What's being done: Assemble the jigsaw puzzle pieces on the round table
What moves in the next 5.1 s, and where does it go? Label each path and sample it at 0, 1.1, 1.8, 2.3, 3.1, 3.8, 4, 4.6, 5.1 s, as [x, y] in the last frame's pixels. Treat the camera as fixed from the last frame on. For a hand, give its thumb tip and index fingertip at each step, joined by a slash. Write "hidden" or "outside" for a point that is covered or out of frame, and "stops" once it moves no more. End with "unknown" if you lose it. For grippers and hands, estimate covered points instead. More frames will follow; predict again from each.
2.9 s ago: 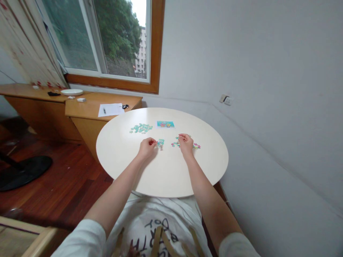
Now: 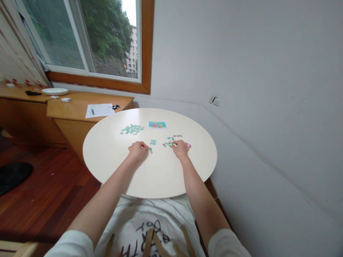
green patterned jigsaw piece: hidden hidden hidden hidden [173, 144] [172, 141] [172, 140] [157, 147] [157, 148]
left hand: [146, 148]/[147, 149] [150, 150]/[149, 148] [151, 151]/[151, 149] [150, 150]/[150, 150] [150, 151]/[151, 150] [150, 152]/[152, 151] [150, 151]/[152, 151] [153, 148]/[153, 148] [153, 150]/[154, 153]
right hand: [173, 145]/[172, 143] [173, 145]/[172, 141] [173, 146]/[172, 142] [173, 146]/[171, 142] [173, 146]/[173, 143] [174, 144]/[171, 140] [174, 141]/[170, 138] [157, 148]/[157, 147] [157, 148]/[157, 144]

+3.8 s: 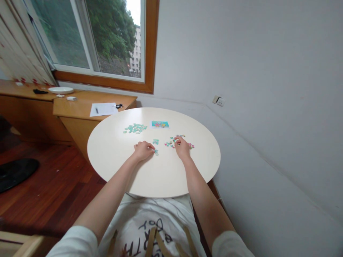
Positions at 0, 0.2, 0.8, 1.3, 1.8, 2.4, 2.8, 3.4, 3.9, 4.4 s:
green patterned jigsaw piece: [175, 141] [175, 139] [160, 147] [160, 148] stops
right hand: [177, 144]/[174, 140] [177, 141]/[173, 138] [160, 148]/[160, 147] [160, 148]/[160, 143] [160, 148]/[160, 144] [160, 147]/[161, 144] [161, 146]/[161, 144] [161, 146]/[161, 145] [161, 148]/[160, 146] [161, 149]/[160, 148]

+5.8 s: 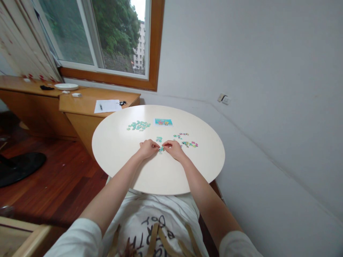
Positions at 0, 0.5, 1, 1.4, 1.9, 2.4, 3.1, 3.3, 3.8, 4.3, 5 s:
right hand: [164, 147]/[161, 147] [163, 147]/[162, 146] [167, 143]/[166, 141] [163, 143]/[164, 142] [160, 145]/[163, 143] [160, 147]/[162, 145] [165, 146]/[163, 145] [164, 147]/[163, 146] [165, 147]/[162, 147] [168, 144]/[165, 143] [189, 145]/[184, 142]

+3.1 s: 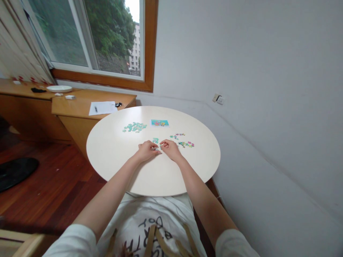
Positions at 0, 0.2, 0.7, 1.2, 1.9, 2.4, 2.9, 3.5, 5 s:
dark green jigsaw piece: hidden hidden hidden hidden [182, 143] [181, 143] [180, 143] [179, 141] [165, 141]
left hand: [161, 152]/[158, 150] [160, 153]/[158, 149] [157, 151]/[157, 148] [157, 151]/[157, 148] [153, 149]/[156, 148] stops
right hand: [162, 147]/[160, 146] [161, 147]/[159, 147] [161, 148]/[159, 148] [164, 144]/[162, 144] [185, 145]/[181, 142] [182, 144]/[182, 142] [180, 143]/[181, 143] [180, 143]/[179, 141] [165, 141]/[166, 140]

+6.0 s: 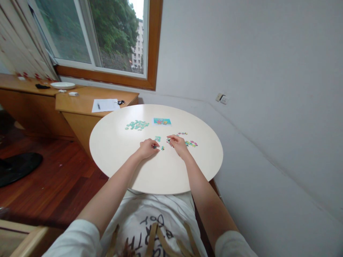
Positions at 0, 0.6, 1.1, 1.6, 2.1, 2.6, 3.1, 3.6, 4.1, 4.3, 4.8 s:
dark green jigsaw piece: [168, 140] [167, 141] [166, 142] [165, 144] stops
right hand: [169, 139]/[167, 138] [167, 142]/[166, 141] [165, 142]/[166, 142] [164, 143]/[166, 142] [165, 144]/[165, 143] [166, 144]/[165, 143] [165, 144]/[165, 143] stops

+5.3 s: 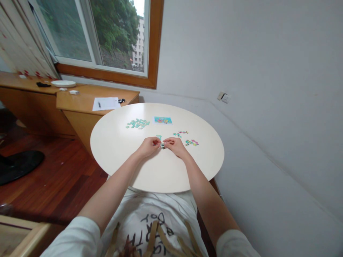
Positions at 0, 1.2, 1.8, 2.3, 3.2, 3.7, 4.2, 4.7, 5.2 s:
left hand: [160, 145]/[161, 145] [159, 143]/[160, 144] [154, 141]/[157, 141] [153, 142]/[156, 142] [153, 140]/[152, 144] [154, 141]/[154, 143] [161, 141]/[161, 145] [160, 141]/[159, 147] [158, 140]/[158, 145]

